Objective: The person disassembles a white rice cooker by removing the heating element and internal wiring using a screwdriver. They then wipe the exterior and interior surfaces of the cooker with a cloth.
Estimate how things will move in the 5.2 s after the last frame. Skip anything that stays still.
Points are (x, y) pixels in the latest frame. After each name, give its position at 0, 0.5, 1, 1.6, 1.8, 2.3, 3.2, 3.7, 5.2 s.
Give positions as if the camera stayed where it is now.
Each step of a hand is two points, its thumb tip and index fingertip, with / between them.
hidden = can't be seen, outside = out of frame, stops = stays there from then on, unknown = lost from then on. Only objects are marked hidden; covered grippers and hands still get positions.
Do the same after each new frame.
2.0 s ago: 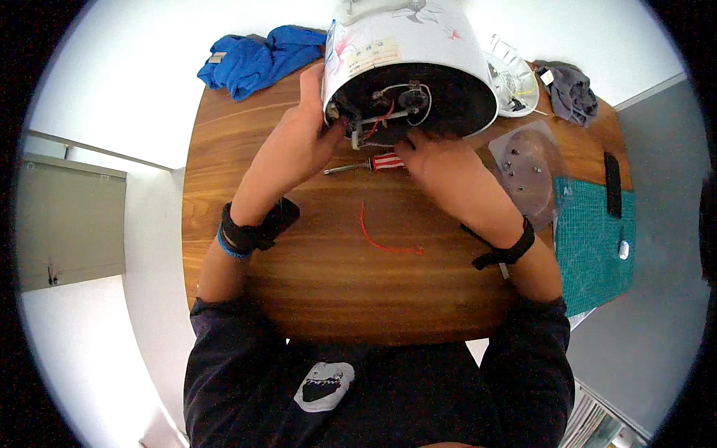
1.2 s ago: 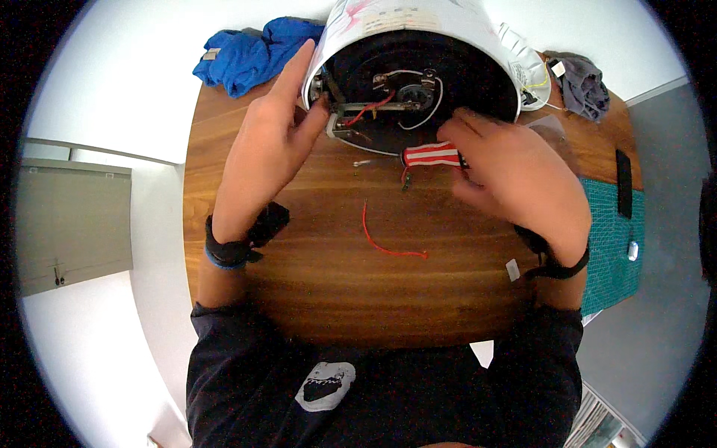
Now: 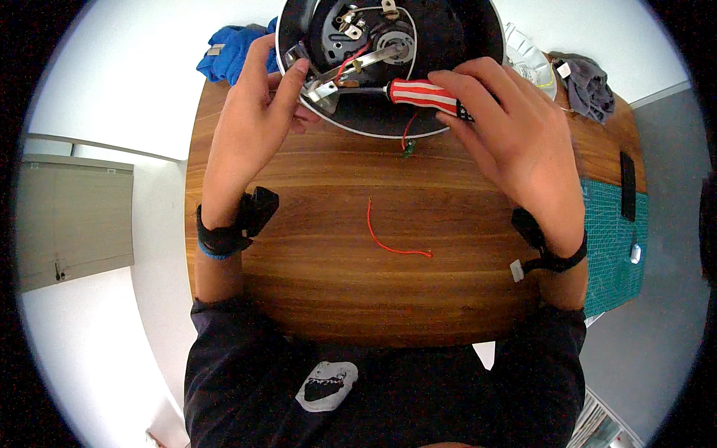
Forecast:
white rice cooker: (390, 47) (392, 33) (383, 27) (383, 29) (385, 32) (385, 36) (393, 44) (400, 50) (404, 52)
flag-patterned screwdriver: (406, 92) (413, 82) (414, 84) (418, 84) (418, 89) (411, 91) (415, 93) (411, 90) (411, 86)
metal switch lever assembly: (352, 69) (356, 41) (350, 28) (350, 31) (349, 34) (344, 38) (345, 49) (353, 54) (358, 59)
left hand: (306, 64)/(296, 41) (309, 64)/(290, 26) (306, 60)/(280, 20) (308, 63)/(311, 47) (310, 65)/(310, 48) (318, 69)/(310, 52) (316, 76)/(309, 54) (320, 79)/(315, 56) (319, 85)/(319, 58)
right hand: (457, 116)/(441, 78) (453, 108)/(450, 73) (451, 111)/(454, 79) (451, 112)/(463, 86) (453, 115)/(465, 92) (459, 115)/(450, 81) (463, 115)/(455, 80) (447, 116)/(454, 87) (470, 109)/(461, 69)

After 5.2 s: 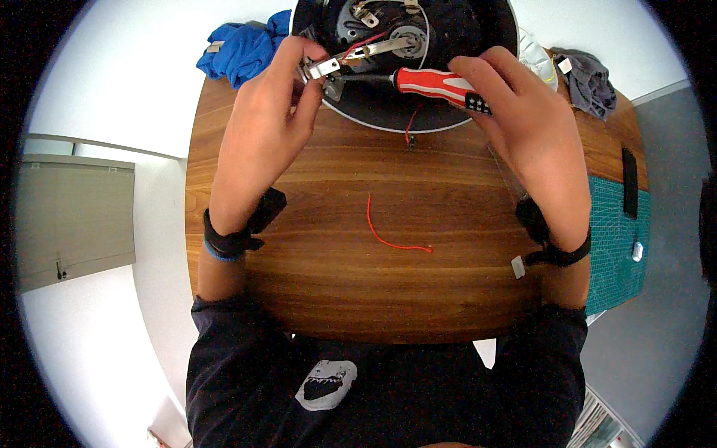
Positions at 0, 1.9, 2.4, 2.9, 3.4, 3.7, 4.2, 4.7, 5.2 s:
white rice cooker: (404, 47) (405, 44) (405, 46) (406, 45) (407, 46) (410, 51) (416, 54) (416, 56) (408, 51)
flag-patterned screwdriver: (412, 81) (410, 83) (405, 83) (411, 86) (410, 87) (409, 88) (414, 91) (414, 98) (410, 89)
right hand: (471, 103)/(462, 64) (475, 106)/(441, 69) (460, 108)/(439, 68) (450, 108)/(452, 82) (450, 110)/(434, 80) (462, 114)/(439, 90) (460, 117)/(444, 83) (443, 120)/(455, 102) (458, 112)/(438, 85)

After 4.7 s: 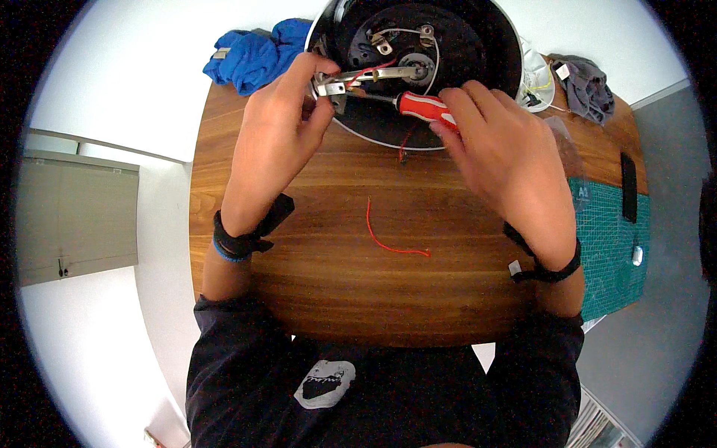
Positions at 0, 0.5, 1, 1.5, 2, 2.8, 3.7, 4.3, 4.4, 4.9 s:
white rice cooker: (414, 65) (408, 60) (407, 59) (406, 58) (405, 59) stops
metal switch lever assembly: (361, 76) (355, 72) (355, 72) (355, 71) (354, 70) (349, 70) stops
right hand: (441, 126)/(452, 109) (455, 119)/(435, 92) (449, 121)/(438, 98) (441, 123)/(444, 101) (444, 124)/(438, 95) (455, 117)/(438, 85) (442, 136)/(406, 107) (452, 119)/(440, 77) (456, 120)/(442, 81) (448, 126)/(427, 103)

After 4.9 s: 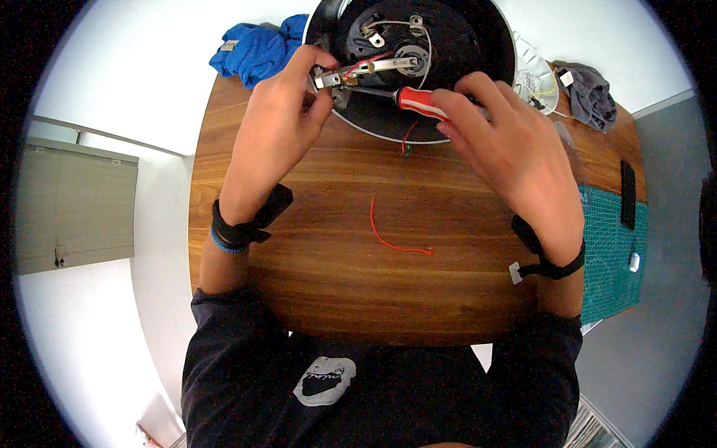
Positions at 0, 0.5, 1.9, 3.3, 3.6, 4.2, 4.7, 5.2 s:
flag-patterned screwdriver: (413, 101) (415, 103) (410, 110) (408, 117) (412, 112) (418, 112) (422, 159) (396, 199)
small screw: hidden hidden hidden hidden hidden hidden (353, 133) (346, 185)
right hand: (456, 126)/(437, 103) (459, 126)/(428, 96) (441, 134)/(419, 107) (435, 139)/(421, 119) (433, 136)/(418, 120) (438, 135)/(423, 119) (455, 174)/(436, 149) (431, 205)/(409, 188)

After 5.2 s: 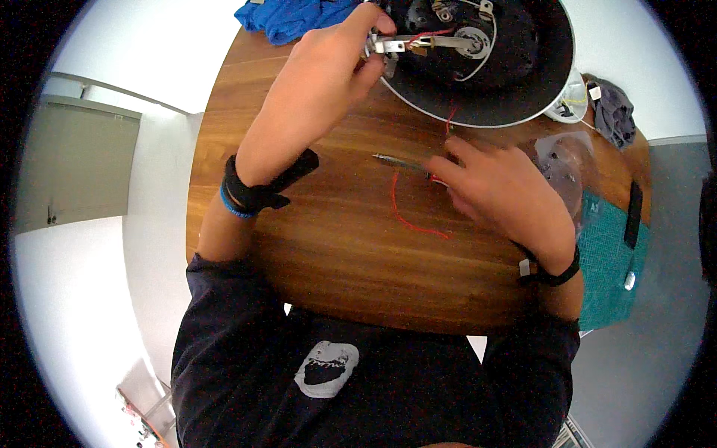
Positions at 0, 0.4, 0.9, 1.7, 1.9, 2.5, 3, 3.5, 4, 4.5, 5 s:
white rice cooker: (475, 47) (473, 42) (470, 41) (472, 40) (471, 39) (471, 46) (463, 45) (456, 48) (467, 36) (478, 39) (472, 42)
metal switch lever assembly: (420, 43) (425, 43) (425, 44) (424, 44) (424, 45) (423, 45) (410, 48) (401, 57) (421, 53) (425, 80) (431, 94)
left hand: (379, 59)/(383, 30) (381, 59)/(385, 27) (377, 55)/(385, 27) (380, 55)/(391, 26) (377, 57)/(384, 32) (379, 59)/(388, 32) (371, 64)/(381, 35) (363, 72)/(375, 38) (381, 70)/(381, 45) (397, 87)/(394, 47) (384, 85)/(391, 42)
right hand: (458, 188)/(440, 167) (458, 185)/(434, 161) (393, 172)/(382, 158) (368, 164)/(368, 153) (363, 171)/(360, 163) (412, 181)/(407, 165) (543, 163)/(551, 162) (554, 162)/(557, 154) (460, 127)/(453, 72) (446, 88)/(438, 66) (469, 98)/(445, 73)

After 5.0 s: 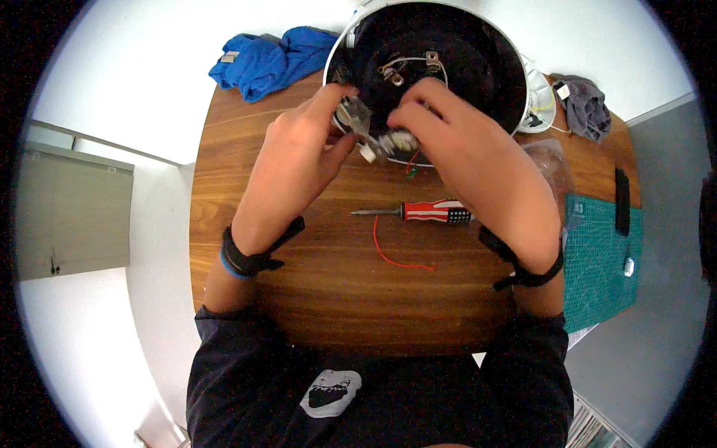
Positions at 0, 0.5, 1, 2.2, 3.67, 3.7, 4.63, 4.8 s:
white rice cooker: (426, 78) (426, 79) (424, 76) (416, 78) (414, 86) stops
metal switch lever assembly: (392, 141) (429, 149) (442, 140) (406, 150) (413, 146) (413, 146) (421, 155) (424, 157)
left hand: (351, 136)/(350, 94) (354, 128)/(352, 97) (358, 130)/(353, 101) (366, 117)/(372, 94) (351, 111)/(352, 108) (350, 110)/(353, 107) (341, 105)/(359, 85) (343, 104)/(361, 83)
right hand: (429, 137)/(402, 119) (442, 136)/(428, 119) (454, 115)/(442, 105) (434, 165)/(421, 154) (448, 115)/(432, 98) (448, 115)/(432, 97) (446, 111)/(424, 90) (444, 108)/(423, 88)

